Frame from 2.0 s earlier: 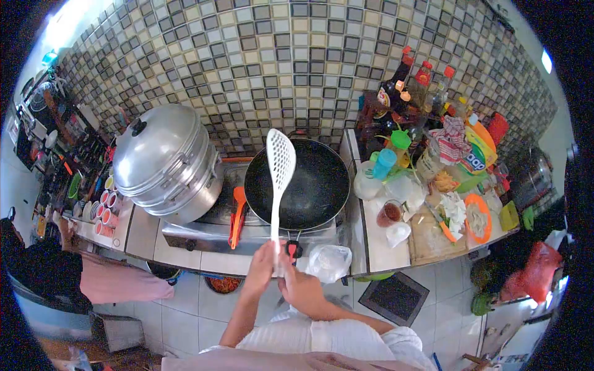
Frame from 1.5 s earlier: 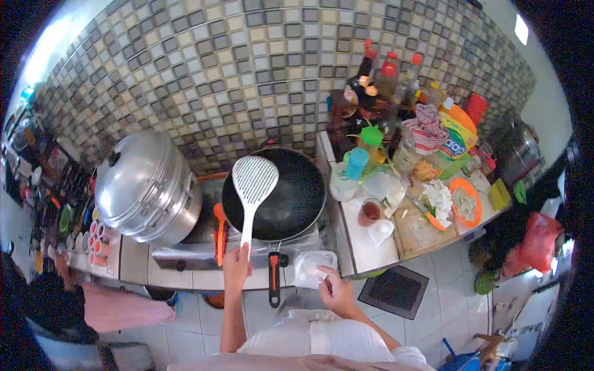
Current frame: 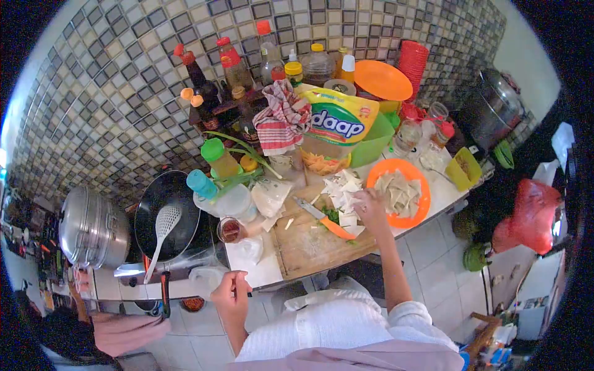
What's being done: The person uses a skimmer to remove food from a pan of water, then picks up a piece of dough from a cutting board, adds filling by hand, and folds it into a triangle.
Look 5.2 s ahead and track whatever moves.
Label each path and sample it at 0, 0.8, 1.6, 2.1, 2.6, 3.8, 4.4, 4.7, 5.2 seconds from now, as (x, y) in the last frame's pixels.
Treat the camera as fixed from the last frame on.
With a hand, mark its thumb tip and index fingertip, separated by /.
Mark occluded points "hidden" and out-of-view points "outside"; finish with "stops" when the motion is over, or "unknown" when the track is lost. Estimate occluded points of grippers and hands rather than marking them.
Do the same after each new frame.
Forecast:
white dough triangle: hidden hidden (358, 221) (257, 251) (180, 233) hidden hidden (183, 231) (183, 231)
white dough triangle: hidden hidden hidden hidden hidden (355, 187) (314, 224) (274, 253) (226, 266)
left hand: (241, 275)/(244, 275) (277, 270)/(278, 272) (305, 271)/(304, 271) (264, 294)/(264, 293) (200, 298)/(202, 298) (288, 276)/(289, 278) (291, 269)/(291, 262) (269, 269)/(262, 252) (205, 277)/(205, 270)
right hand: (355, 206)/(358, 196) (359, 208)/(360, 202) (358, 222)/(360, 216) (263, 248)/(265, 245) (177, 227)/(179, 227) (353, 187)/(358, 180) (325, 223)/(328, 219) (279, 253)/(279, 247) (212, 272)/(213, 265)

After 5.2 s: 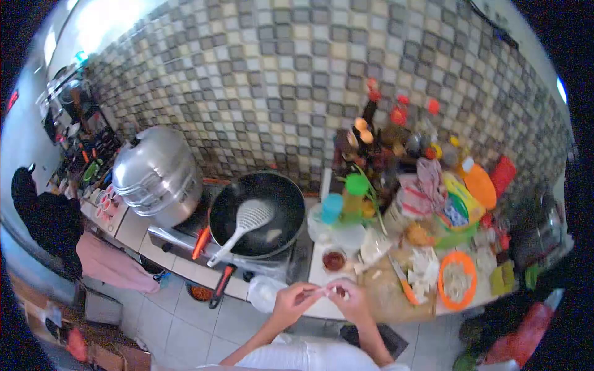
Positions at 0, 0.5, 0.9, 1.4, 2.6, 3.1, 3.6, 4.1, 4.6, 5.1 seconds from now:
white dough triangle: (322, 290) (256, 259) (271, 220) (279, 224) (279, 224) (279, 224) (279, 224) hidden hidden hidden
white dough triangle: hidden hidden hidden hidden (432, 265) (415, 287) (337, 274) (284, 217) (305, 220) hidden
left hand: (317, 296)/(317, 289) (247, 256)/(247, 250) (265, 215)/(262, 216) (279, 209)/(275, 208) (413, 292)/(412, 292) (419, 285)/(417, 279) (333, 274)/(333, 270) (278, 214)/(279, 212) (283, 175)/(280, 169) (353, 294)/(352, 292)
right hand: (326, 293)/(328, 288) (271, 286)/(272, 277) (274, 300)/(279, 289) (336, 312)/(339, 304) (433, 268)/(438, 264) (425, 286)/(427, 281) (390, 288)/(393, 274) (373, 296)/(376, 284) (400, 310)/(404, 300) (432, 297)/(434, 292)

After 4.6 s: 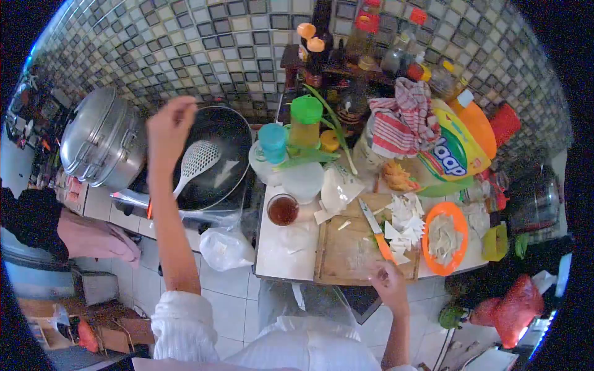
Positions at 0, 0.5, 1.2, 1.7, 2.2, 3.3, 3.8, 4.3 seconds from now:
white dough triangle: hidden hidden (416, 203) (358, 259) (218, 222) hidden hidden hidden
left hand: (192, 109)/(191, 102) (290, 272)/(291, 268) (355, 298)/(352, 293) (349, 276)/(350, 263) (207, 227)/(208, 221) (288, 285)/(289, 284) (347, 292)/(344, 291) (361, 290)/(353, 292)
right hand: (371, 278)/(377, 266) (413, 265)/(416, 258) (417, 208)/(421, 202) (360, 260)/(363, 252) (274, 275)/(279, 260) (401, 290)/(409, 281) (423, 225)/(427, 219) (419, 234)/(421, 230)

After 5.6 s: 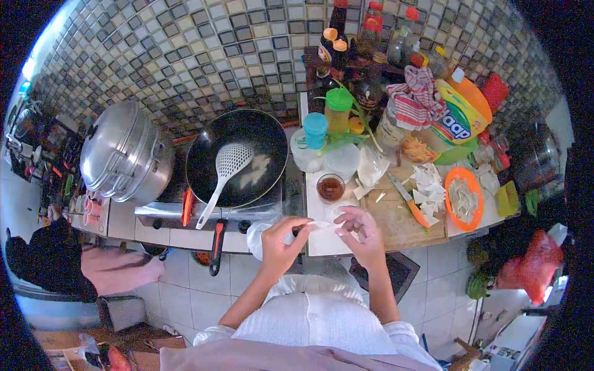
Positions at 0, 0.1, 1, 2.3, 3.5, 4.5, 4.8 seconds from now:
white dough triangle: (320, 224) (296, 214) hidden hidden hidden hidden hidden
white dough triangle: hidden hidden hidden hidden (437, 212) (328, 230) (286, 229)
left hand: (308, 229)/(308, 222) (287, 217)/(286, 212) (225, 154)/(223, 142) (372, 228)/(375, 225) (400, 237)/(399, 232) (332, 236)/(331, 234) (290, 241)/(288, 236)
right hand: (336, 235)/(341, 211) (345, 229)/(348, 210) (393, 232)/(397, 219) (403, 249)/(405, 241) (438, 212)/(438, 207) (341, 232)/(340, 227) (297, 228)/(300, 221)

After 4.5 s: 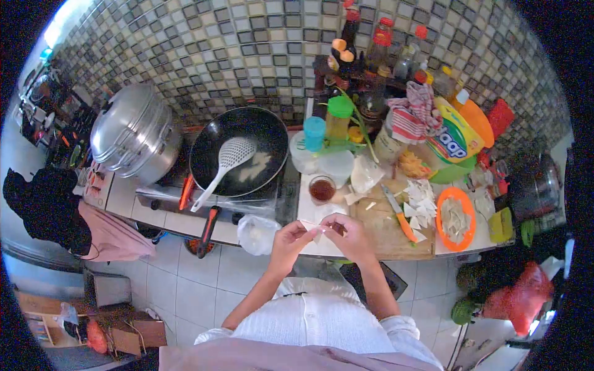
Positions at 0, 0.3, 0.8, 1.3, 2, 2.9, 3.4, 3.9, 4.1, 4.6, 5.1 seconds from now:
white dough triangle: (312, 226) (273, 219) (256, 147) hidden hidden hidden hidden hidden hidden hidden hidden
white dough triangle: hidden hidden hidden hidden (421, 235) (393, 243) (318, 220) (193, 169) (195, 169) hidden hidden
white dough triangle: hidden hidden hidden hidden hidden hidden hidden (420, 208) (343, 183) (247, 160) (248, 168)
left hand: (315, 232)/(315, 231) (275, 231)/(274, 227) (246, 252)/(251, 250) (264, 246)/(267, 254) (380, 275)/(371, 277) (382, 259)/(381, 257) (308, 227)/(307, 224) (187, 175)/(185, 173) (202, 167)/(201, 164) (226, 166)/(226, 163) (149, 197)/(148, 193)
right hand: (324, 229)/(324, 225) (283, 220)/(286, 214) (260, 141)/(263, 141) (254, 188)/(252, 176) (427, 239)/(432, 232) (398, 248)/(399, 243) (415, 219)/(422, 218) (414, 201)/(418, 200) (352, 186)/(356, 180) (250, 158)/(254, 156) (251, 156)/(257, 155)

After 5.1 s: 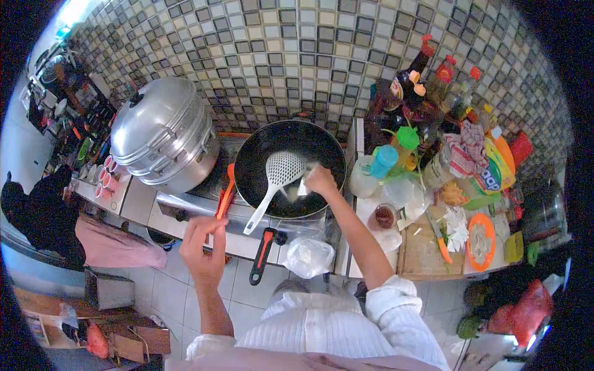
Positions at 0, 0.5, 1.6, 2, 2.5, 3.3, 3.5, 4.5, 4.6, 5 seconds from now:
white dough triangle: hidden hidden (457, 247) (465, 250) (430, 244) (310, 152) hidden hidden hidden hidden
white dough triangle: hidden hidden hidden hidden hidden hidden hidden (458, 239) (459, 239) (423, 271)
left hand: (220, 225)/(220, 221) (327, 262)/(324, 264) (443, 266)/(439, 270) (466, 251)/(465, 245) (423, 247)/(423, 242) (313, 151)/(314, 150) (331, 124)/(326, 123) (421, 263)/(418, 267) (419, 269)/(417, 272) (422, 277)/(422, 266)
right hand: (308, 176)/(313, 175) (361, 254)/(355, 248) (455, 248)/(457, 242) (462, 256)/(463, 247) (433, 251)/(432, 237) (410, 253)/(415, 238) (421, 252)/(425, 239) (459, 244)/(461, 239) (461, 244)/(463, 241) (431, 271)/(431, 267)

